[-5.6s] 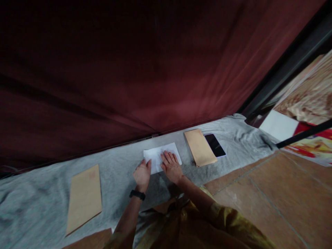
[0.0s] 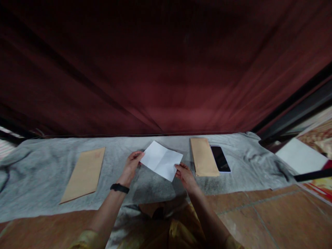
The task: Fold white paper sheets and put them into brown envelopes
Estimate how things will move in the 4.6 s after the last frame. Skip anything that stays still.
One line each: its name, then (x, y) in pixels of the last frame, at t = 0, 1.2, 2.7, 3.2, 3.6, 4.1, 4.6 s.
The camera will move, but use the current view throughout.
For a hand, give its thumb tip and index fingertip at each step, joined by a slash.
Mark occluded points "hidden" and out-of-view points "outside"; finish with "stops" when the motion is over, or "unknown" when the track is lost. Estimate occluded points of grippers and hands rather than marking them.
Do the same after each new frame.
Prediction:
left hand: (145, 153)/(142, 154) (153, 160)/(152, 155) (157, 158)/(152, 149) (158, 160)/(155, 151) (164, 176)/(164, 165) stops
right hand: (175, 165)/(176, 166) (169, 167)/(168, 160) (163, 156)/(163, 149) (166, 151)/(168, 144) (166, 152)/(168, 144) (168, 153)/(168, 145) (172, 163)/(172, 155)

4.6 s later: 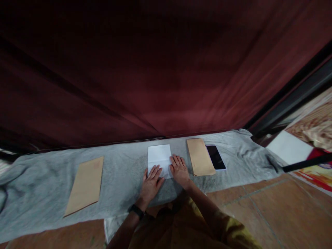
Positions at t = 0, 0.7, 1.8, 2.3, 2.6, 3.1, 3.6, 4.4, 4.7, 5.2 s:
left hand: (162, 178)/(163, 170) (158, 165)/(154, 156) (152, 182)/(160, 172) (150, 179)/(158, 171) (152, 181)/(156, 177) (153, 177)/(154, 175) (152, 170)/(153, 173) (152, 163)/(150, 164) (153, 165)/(151, 166) (153, 164)/(150, 168)
right hand: (171, 166)/(170, 158) (171, 166)/(171, 158) (170, 182)/(167, 172) (170, 180)/(166, 172) (172, 178)/(167, 176) (175, 177)/(172, 174) (176, 168)/(174, 171) (175, 161)/(175, 163) stops

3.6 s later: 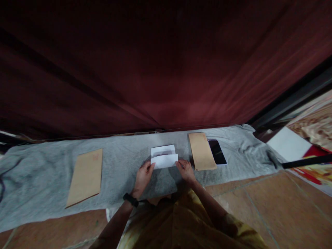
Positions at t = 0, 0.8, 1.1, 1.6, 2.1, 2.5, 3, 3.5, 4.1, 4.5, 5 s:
left hand: (153, 164)/(154, 166) (153, 157)/(151, 157) (153, 158)/(151, 159) (153, 158)/(151, 161) (153, 157)/(150, 160) (154, 156)/(151, 159) (153, 156)/(150, 159) (154, 156)/(151, 158) (152, 156)/(150, 158) (163, 169)/(163, 160) (162, 168)/(158, 158)
right hand: (177, 162)/(175, 165) (176, 155)/(176, 157) (176, 156)/(176, 157) (176, 156)/(176, 157) (175, 154)/(176, 156) (175, 153)/(177, 154) (174, 155)/(174, 153) (165, 163)/(164, 154) (164, 163)/(164, 154) (166, 163)/(164, 154) (169, 161)/(170, 153)

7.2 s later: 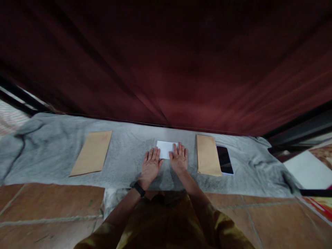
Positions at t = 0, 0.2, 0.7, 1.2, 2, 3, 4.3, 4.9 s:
white paper sheet: (168, 150) (167, 150) (168, 150) (158, 137) (166, 152) stops
left hand: (162, 160)/(160, 151) (160, 160)/(166, 154) (162, 160)/(168, 154) (157, 148)/(158, 147) (166, 165)/(166, 156) (154, 156)/(156, 149) (168, 172)/(167, 160) (170, 173)/(173, 164)
right hand: (171, 153)/(175, 145) (173, 153)/(175, 145) (179, 154)/(178, 146) (186, 150)/(183, 145) (175, 155)/(173, 153) (165, 166)/(166, 157) (174, 173)/(177, 162) (174, 161)/(174, 152)

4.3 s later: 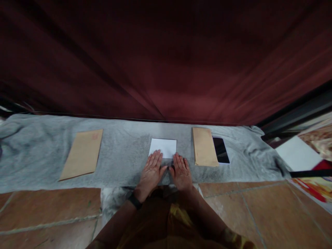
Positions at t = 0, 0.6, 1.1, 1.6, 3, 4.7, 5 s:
white paper sheet: (163, 148) (162, 148) (162, 148) (162, 149) (163, 147) (171, 145) (168, 150)
left hand: (165, 167)/(163, 155) (167, 168)/(169, 158) (167, 168)/(168, 159) (161, 167)/(157, 155) (167, 155)/(160, 144) unknown
right hand: (171, 168)/(173, 156) (170, 155)/(170, 146) (169, 155)/(169, 147) (168, 165)/(167, 155) (172, 167)/(170, 158) (173, 153)/(170, 154) (175, 156)/(173, 157)

